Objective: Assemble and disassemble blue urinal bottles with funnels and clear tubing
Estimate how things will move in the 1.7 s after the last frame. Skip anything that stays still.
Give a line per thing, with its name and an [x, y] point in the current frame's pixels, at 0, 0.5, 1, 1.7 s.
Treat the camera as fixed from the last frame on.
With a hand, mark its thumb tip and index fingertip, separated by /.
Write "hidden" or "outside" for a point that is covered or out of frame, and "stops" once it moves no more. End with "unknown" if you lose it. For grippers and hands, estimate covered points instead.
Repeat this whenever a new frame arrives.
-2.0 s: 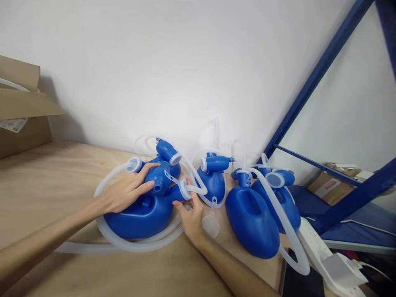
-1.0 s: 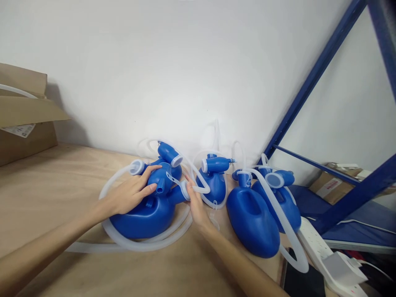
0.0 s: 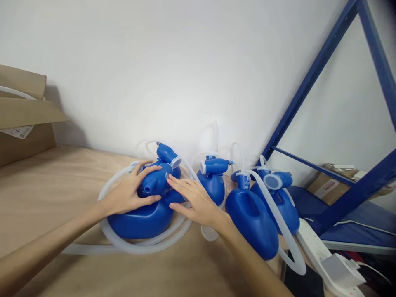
blue funnel with handle: [155, 181] [148, 174] stops
left hand: [160, 195]/[160, 167] [151, 186]/[147, 164] stops
right hand: [170, 205]/[163, 178] [170, 200]/[165, 193] [168, 190]/[168, 191] [169, 191]/[171, 192]

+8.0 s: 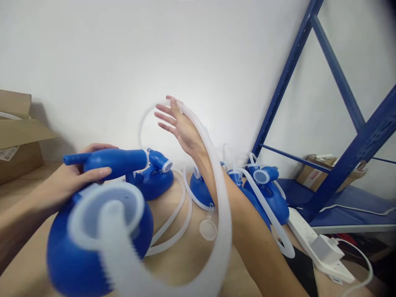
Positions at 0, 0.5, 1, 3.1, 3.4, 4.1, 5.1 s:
blue urinal bottle: hidden [112, 222] [105, 214] hidden [109, 237] [117, 232] hidden
blue funnel with handle: hidden [126, 171] [120, 162] hidden [178, 255] [143, 180] hidden
clear corrugated tube with cap: [205, 140] [142, 135] [155, 188] [153, 230] [158, 202] [253, 233] hidden
right hand: [170, 93]/[162, 95] [167, 98]/[158, 134] [197, 189]/[178, 189] [85, 177]/[79, 159] [131, 122]/[127, 101] [200, 175]/[187, 180] [168, 161]/[165, 165]

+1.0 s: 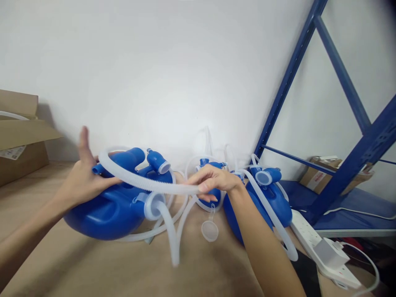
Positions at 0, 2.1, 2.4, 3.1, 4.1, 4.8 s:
blue urinal bottle: [108, 213] hidden [112, 235] [120, 231] hidden [128, 222]
blue funnel with handle: [123, 162] hidden [179, 255] [145, 180] hidden [139, 169]
clear corrugated tube with cap: [158, 187] [155, 230] [161, 202] [255, 234] hidden [191, 249]
right hand: [199, 190]/[180, 189] [90, 176]/[84, 158] [135, 122]/[131, 102] [202, 175]/[189, 180] [170, 161]/[166, 165] [165, 178]/[159, 177]

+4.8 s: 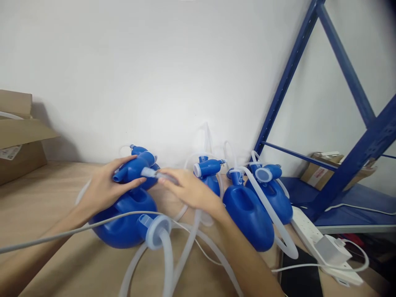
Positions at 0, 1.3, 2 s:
blue urinal bottle: [124, 222] [131, 224] [129, 215]
blue funnel with handle: [135, 168] [141, 161] [135, 170]
clear corrugated tube with cap: [187, 249] [153, 271] [184, 246]
left hand: [143, 175]/[137, 156] [148, 180]/[121, 145] [134, 162]/[126, 160]
right hand: [161, 177]/[155, 176] [154, 179]/[153, 151] [176, 167]/[170, 171]

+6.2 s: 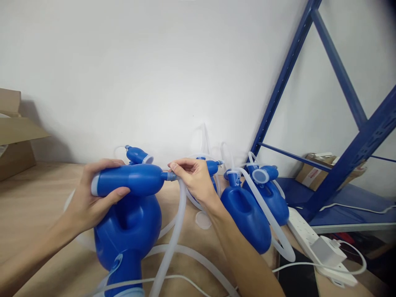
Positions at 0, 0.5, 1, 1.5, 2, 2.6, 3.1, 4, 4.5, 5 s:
blue urinal bottle: hidden [122, 224] [115, 228] [117, 220] [123, 219] [137, 216] [142, 239] stops
blue funnel with handle: hidden [122, 173] [118, 174] [119, 171] [126, 172] [154, 173] [160, 158] [176, 188] [162, 177] [175, 174]
clear corrugated tube with cap: [172, 246] [167, 246] [190, 249] [182, 248] [173, 249] [179, 252] [164, 259] [172, 268] [178, 266] [189, 265]
clear round lid with strap: [203, 219] [203, 219] [203, 219] [203, 219] [203, 219] [202, 220] [199, 169] [185, 176] [155, 154] [156, 164]
right hand: [169, 163]/[167, 166] [169, 170]/[168, 180] [160, 184]/[160, 189] [158, 171]/[158, 182] [167, 173]/[165, 183] [210, 232]/[202, 219] [211, 160]/[193, 163] [193, 162]/[187, 146] [160, 218]/[166, 153] [176, 187]/[176, 156]

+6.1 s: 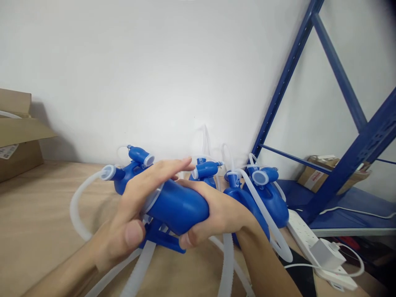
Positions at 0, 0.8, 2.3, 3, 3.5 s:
blue funnel with handle: [177, 208] [205, 173] [198, 172] [205, 168] [181, 189]
clear corrugated tube with cap: [228, 268] [224, 257] [209, 257] [213, 260] [210, 264]
clear round lid with strap: [152, 199] [193, 148] [182, 153] [191, 146] [159, 178]
left hand: [150, 213]/[182, 158] [175, 168]/[175, 161] [176, 168]/[169, 168] [174, 167]/[172, 165] [155, 162]/[172, 166]
right hand: [177, 247]/[162, 188] [198, 191]/[193, 162] [187, 198]/[193, 155] [193, 192]/[201, 154] [174, 212]/[173, 168]

